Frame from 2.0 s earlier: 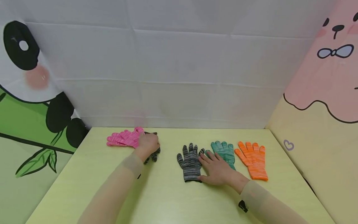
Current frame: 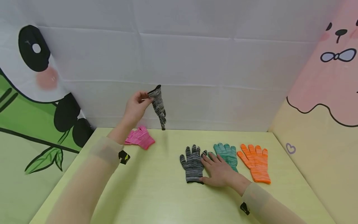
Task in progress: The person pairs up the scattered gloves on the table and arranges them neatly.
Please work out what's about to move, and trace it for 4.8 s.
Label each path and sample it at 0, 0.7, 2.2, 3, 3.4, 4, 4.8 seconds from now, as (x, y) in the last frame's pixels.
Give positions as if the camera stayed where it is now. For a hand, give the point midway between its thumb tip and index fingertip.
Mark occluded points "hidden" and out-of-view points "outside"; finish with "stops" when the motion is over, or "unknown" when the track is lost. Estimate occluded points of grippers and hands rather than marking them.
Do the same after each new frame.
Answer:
gray and black striped glove: (159, 106) (158, 117) (156, 153) (157, 164) stops
left hand: (148, 99) (152, 110) (157, 149) (152, 172) (149, 176) (153, 172) (155, 176)

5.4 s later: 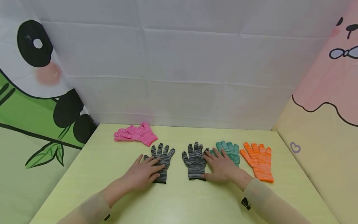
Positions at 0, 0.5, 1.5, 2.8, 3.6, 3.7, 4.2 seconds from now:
left hand: (157, 169) (152, 170) (152, 168) (142, 161) (146, 161) stops

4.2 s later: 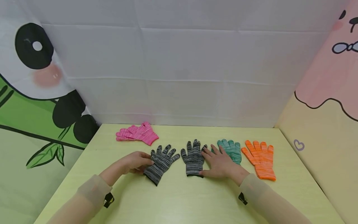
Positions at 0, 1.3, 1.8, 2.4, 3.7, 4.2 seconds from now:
gray and black striped glove: (161, 164) (166, 152) (181, 148) (197, 155) (193, 157) (193, 157)
left hand: (148, 160) (151, 149) (167, 146) (184, 152) (174, 160) (180, 170)
right hand: (195, 161) (199, 156) (205, 152) (207, 153) (197, 157) (195, 158)

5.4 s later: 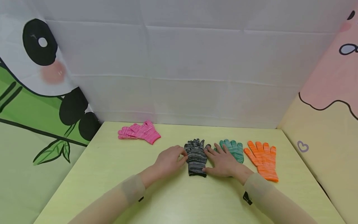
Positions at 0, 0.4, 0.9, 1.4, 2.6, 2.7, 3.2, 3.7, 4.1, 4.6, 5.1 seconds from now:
left hand: (181, 158) (181, 146) (180, 147) (177, 148) (186, 142) (185, 142) (181, 140) (182, 139) (189, 137) (192, 138) (188, 137)

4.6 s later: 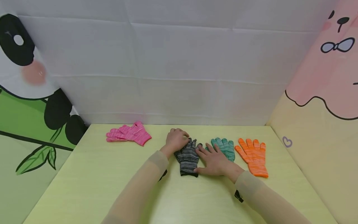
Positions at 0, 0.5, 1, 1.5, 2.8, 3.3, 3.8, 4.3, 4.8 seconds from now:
left hand: (184, 138) (179, 137) (184, 136) (189, 141) (178, 144) (175, 172) (175, 175) (174, 160) (176, 163)

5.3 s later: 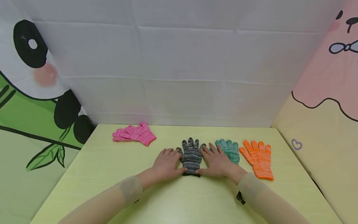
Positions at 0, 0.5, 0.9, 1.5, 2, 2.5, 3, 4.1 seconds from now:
left hand: (179, 163) (180, 163) (182, 161) (182, 160) (175, 150) (166, 149) (147, 152) (129, 152)
right hand: (193, 159) (194, 158) (195, 158) (196, 156) (201, 150) (204, 148) (204, 144) (176, 147)

